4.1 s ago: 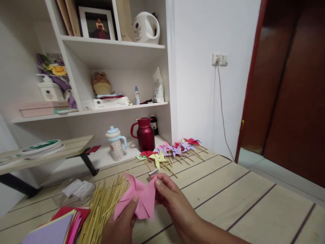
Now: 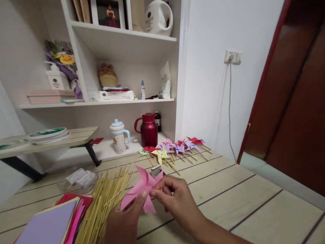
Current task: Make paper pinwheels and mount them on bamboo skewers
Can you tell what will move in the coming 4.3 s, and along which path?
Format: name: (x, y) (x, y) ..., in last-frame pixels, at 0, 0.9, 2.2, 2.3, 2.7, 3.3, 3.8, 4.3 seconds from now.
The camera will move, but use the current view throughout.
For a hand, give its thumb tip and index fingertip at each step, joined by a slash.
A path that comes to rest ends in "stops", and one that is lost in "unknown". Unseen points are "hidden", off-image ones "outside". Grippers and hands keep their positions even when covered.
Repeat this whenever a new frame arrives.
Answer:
pink paper pinwheel: (144, 190) (140, 187) (150, 189) (150, 189) (152, 187) (153, 183) (152, 184) (151, 186)
left hand: (147, 198)/(144, 192) (139, 189)/(138, 189) (151, 189)/(150, 190) (152, 190)/(150, 190) (155, 192)/(153, 191) (160, 193)/(151, 186) (157, 193)/(149, 189) (157, 193)/(152, 194)
right hand: (150, 192)/(155, 198) (160, 178)/(160, 165) (153, 194)/(158, 194) (153, 194)/(158, 195) (155, 192)/(157, 194) (157, 189)/(158, 189) (157, 190)/(158, 190) (157, 193)/(157, 193)

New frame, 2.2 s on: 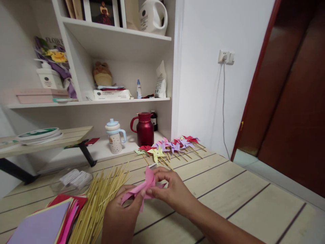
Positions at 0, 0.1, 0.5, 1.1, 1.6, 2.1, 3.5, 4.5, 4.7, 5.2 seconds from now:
pink paper pinwheel: (144, 188) (144, 188) (146, 186) (147, 182) (146, 182) (145, 185) (134, 186) (69, 203) (118, 185) (129, 180)
left hand: (145, 188)/(144, 189) (146, 188)/(144, 188) (149, 191)/(147, 189) (153, 191)/(146, 185) (150, 191)/(144, 187) (150, 191)/(146, 193) (137, 185)/(134, 191) (90, 209)/(85, 200) (121, 196)/(114, 189) (129, 185)/(127, 182)
right hand: (147, 192)/(152, 192) (147, 192)/(152, 193) (149, 191)/(150, 192) (151, 187)/(152, 188) (151, 188)/(152, 188) (150, 191)/(151, 191) (152, 175)/(153, 178) (145, 199)/(140, 203) (157, 173)/(152, 175) (160, 172)/(156, 172)

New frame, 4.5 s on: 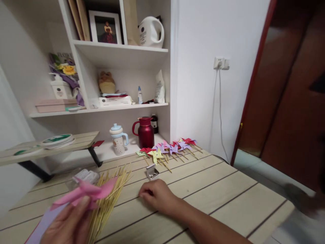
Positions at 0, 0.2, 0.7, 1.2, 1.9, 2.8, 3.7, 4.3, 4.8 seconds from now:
pink paper pinwheel: (87, 193) (122, 181) (131, 178) (131, 178) (130, 179) (132, 178) stops
left hand: (103, 198)/(98, 192) (125, 190)/(119, 184) (132, 183)/(130, 180) unknown
right hand: (144, 194)/(140, 197) (155, 173)/(151, 174) (159, 172)/(156, 172) (152, 173)/(154, 172) (155, 181)/(152, 182) (153, 201)/(154, 198) (155, 193)/(151, 196) (154, 199)/(150, 195) (154, 200)/(150, 195)

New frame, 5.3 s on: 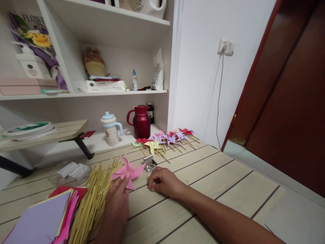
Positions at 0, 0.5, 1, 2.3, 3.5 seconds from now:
pink paper pinwheel: (127, 173) (128, 173) (133, 174) (139, 173) (141, 173)
small metal pin: (151, 188) (149, 184) (147, 175) (144, 183) hidden
left hand: (130, 175)/(129, 172) (132, 175)/(130, 175) (136, 175)/(136, 176) (144, 178)/(140, 188) (145, 178)/(143, 177)
right hand: (152, 190)/(148, 189) (149, 185)/(147, 185) (147, 175)/(148, 175) (144, 181)/(146, 183) (146, 180)/(147, 182)

